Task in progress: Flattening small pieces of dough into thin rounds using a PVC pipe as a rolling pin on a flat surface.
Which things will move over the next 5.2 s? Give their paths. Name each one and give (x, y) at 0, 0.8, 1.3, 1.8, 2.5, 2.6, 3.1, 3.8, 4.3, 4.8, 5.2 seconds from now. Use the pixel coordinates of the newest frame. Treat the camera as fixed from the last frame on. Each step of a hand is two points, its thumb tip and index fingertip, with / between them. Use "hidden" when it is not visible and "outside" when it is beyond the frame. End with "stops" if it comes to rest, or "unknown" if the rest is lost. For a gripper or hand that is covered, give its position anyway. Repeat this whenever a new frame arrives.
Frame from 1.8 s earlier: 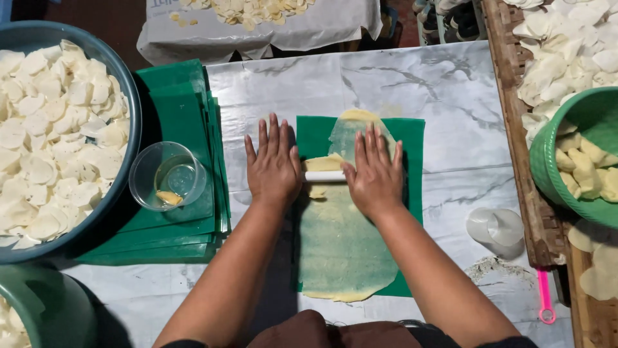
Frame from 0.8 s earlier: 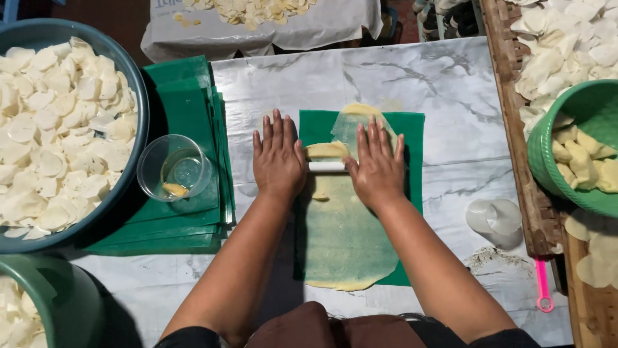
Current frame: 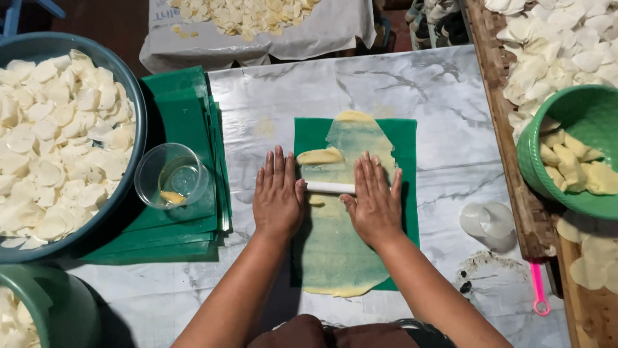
white PVC pipe: (328, 188) (326, 163) (326, 156) (326, 154) (324, 164) (324, 162) (324, 153) (323, 151) (322, 156) stops
left hand: (301, 180)/(288, 154) (294, 145)/(282, 116) (292, 137)/(282, 111) (292, 144)/(280, 118) (288, 156)/(277, 132) (288, 151)/(278, 127) (292, 135)/(278, 109) (292, 124)/(278, 100) (292, 134)/(279, 110) stops
right hand: (342, 194)/(358, 160) (350, 172)/(348, 155) (337, 160)/(356, 124) (340, 166)/(358, 128) (354, 173)/(343, 148) (344, 176)/(347, 143) (340, 150)/(353, 117) (335, 135)/(350, 107) (336, 148)/(353, 116) (338, 149)/(356, 118) (347, 169)/(345, 149)

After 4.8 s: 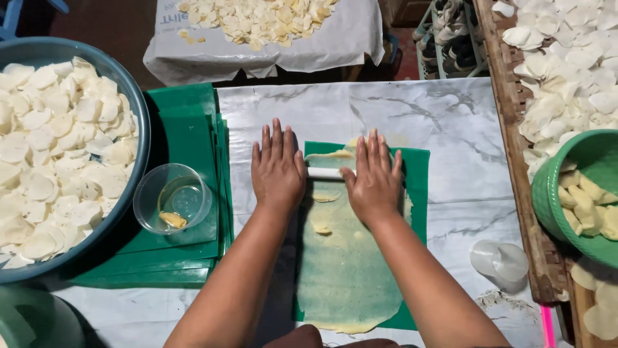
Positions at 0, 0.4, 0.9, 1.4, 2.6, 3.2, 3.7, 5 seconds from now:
white PVC pipe: (326, 173) (330, 174) (332, 144) (326, 158) (325, 208) (321, 192) (324, 192) (322, 174)
left hand: (299, 154)/(286, 126) (298, 153)/(287, 127) (299, 126)/(289, 97) (294, 122)/(278, 93) (292, 185)/(284, 158) (286, 173)/(276, 144) (293, 167)/(283, 139) (284, 152)/(275, 121)
right hand: (344, 166)/(365, 135) (353, 188)/(351, 168) (356, 157)/(350, 135) (341, 144)/(350, 114) (339, 213)/(357, 180) (332, 195)/(352, 161) (338, 189)/(353, 158) (348, 193)/(347, 161)

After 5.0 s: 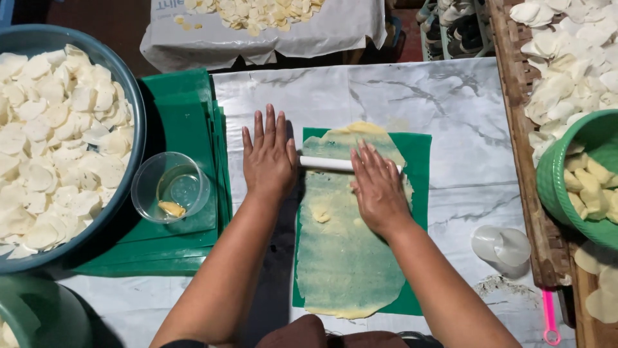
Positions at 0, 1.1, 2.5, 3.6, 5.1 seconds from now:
white PVC pipe: (328, 164) (327, 161) (326, 151) (326, 163) (326, 204)
left hand: (290, 143)/(280, 112) (297, 134)/(284, 105) (292, 120)/(274, 91) (294, 131)/(280, 100) (291, 195)/(280, 167)
right hand: (354, 183)/(352, 150) (347, 159)/(363, 126) (347, 147)/(366, 112) (346, 141)/(362, 111) (345, 224)/(363, 189)

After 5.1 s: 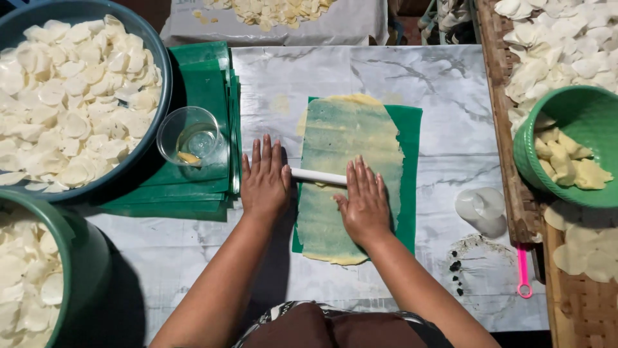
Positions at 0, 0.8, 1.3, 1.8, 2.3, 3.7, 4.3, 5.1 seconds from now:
white PVC pipe: (319, 176) (334, 170) (334, 186) (330, 190) (324, 193) (324, 212) (320, 213) (320, 246)
left hand: (286, 168)/(275, 141) (304, 157)/(292, 132) (313, 156)/(305, 127) (304, 165)/(294, 136) (295, 173)/(288, 146) (297, 174)/(286, 138) (290, 189)/(281, 159) (286, 247)/(287, 224)
right hand: (336, 194)/(353, 161) (349, 188)/(368, 156) (357, 163)/(373, 139) (350, 174)/(369, 145) (342, 187)/(364, 157) (349, 197)/(366, 172) (341, 207)/(359, 179) (351, 255)/(352, 230)

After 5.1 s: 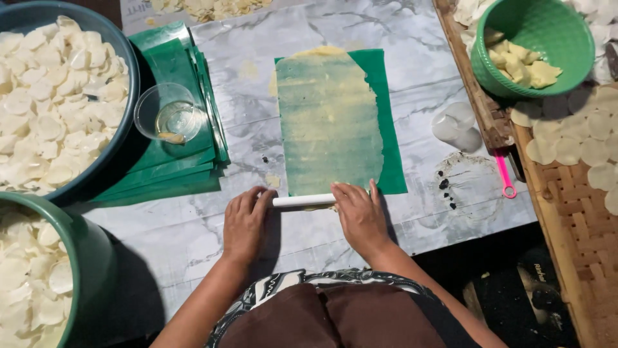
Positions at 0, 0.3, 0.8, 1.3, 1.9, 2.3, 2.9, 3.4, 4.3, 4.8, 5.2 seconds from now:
white PVC pipe: (304, 200) (346, 165) (350, 190) (338, 201) (325, 194) (329, 186) (333, 186) (333, 187) (333, 187) (335, 188) (337, 182)
small yellow dough piece: hidden hidden hidden hidden hidden hidden hidden (552, 51) (549, 68) outside (429, 86)
left hand: (271, 206)/(269, 184) (310, 170)/(316, 152) (333, 189)/(329, 159) (324, 211)/(329, 191) (316, 203)/(311, 190) (325, 195)/(317, 185) (327, 194)/(321, 186) stops
right hand: (336, 206)/(333, 181) (382, 170)/(372, 153) (375, 196)/(388, 165) (497, 116)/(496, 113) (507, 75)/(525, 53) (513, 65)/(516, 62) (523, 69)/(545, 53) (545, 56)/(535, 59) (541, 90)/(557, 54) (612, 37)/(614, 16) (430, 90)/(426, 71)

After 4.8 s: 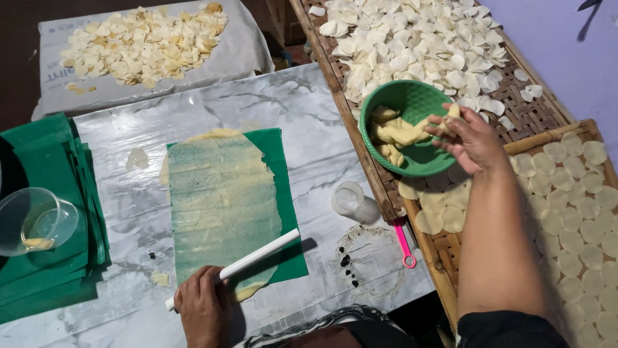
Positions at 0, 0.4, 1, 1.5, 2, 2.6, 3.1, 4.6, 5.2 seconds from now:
white PVC pipe: (234, 269) (234, 262) (218, 251) (221, 210) (224, 216) (257, 206) (268, 202) (272, 212) (271, 210)
small yellow dough piece: (448, 119) (307, 168) (285, 192) (284, 192) (282, 192) (274, 199) stops
left hand: (226, 281)/(218, 269) (225, 279)/(217, 267) (208, 267)/(198, 256) (211, 234)/(206, 230) (217, 232)/(210, 227) (245, 218)/(244, 206) (258, 204)/(248, 181) (248, 197)/(236, 168) (247, 203)/(233, 175)
right hand: (445, 124)/(446, 108) (310, 170)/(307, 154) (313, 199)/(323, 170) (282, 203)/(299, 179) (285, 206)/(294, 188) (294, 184)/(301, 185) (299, 178)/(306, 189) (304, 191)/(306, 195) (293, 199)/(303, 175)

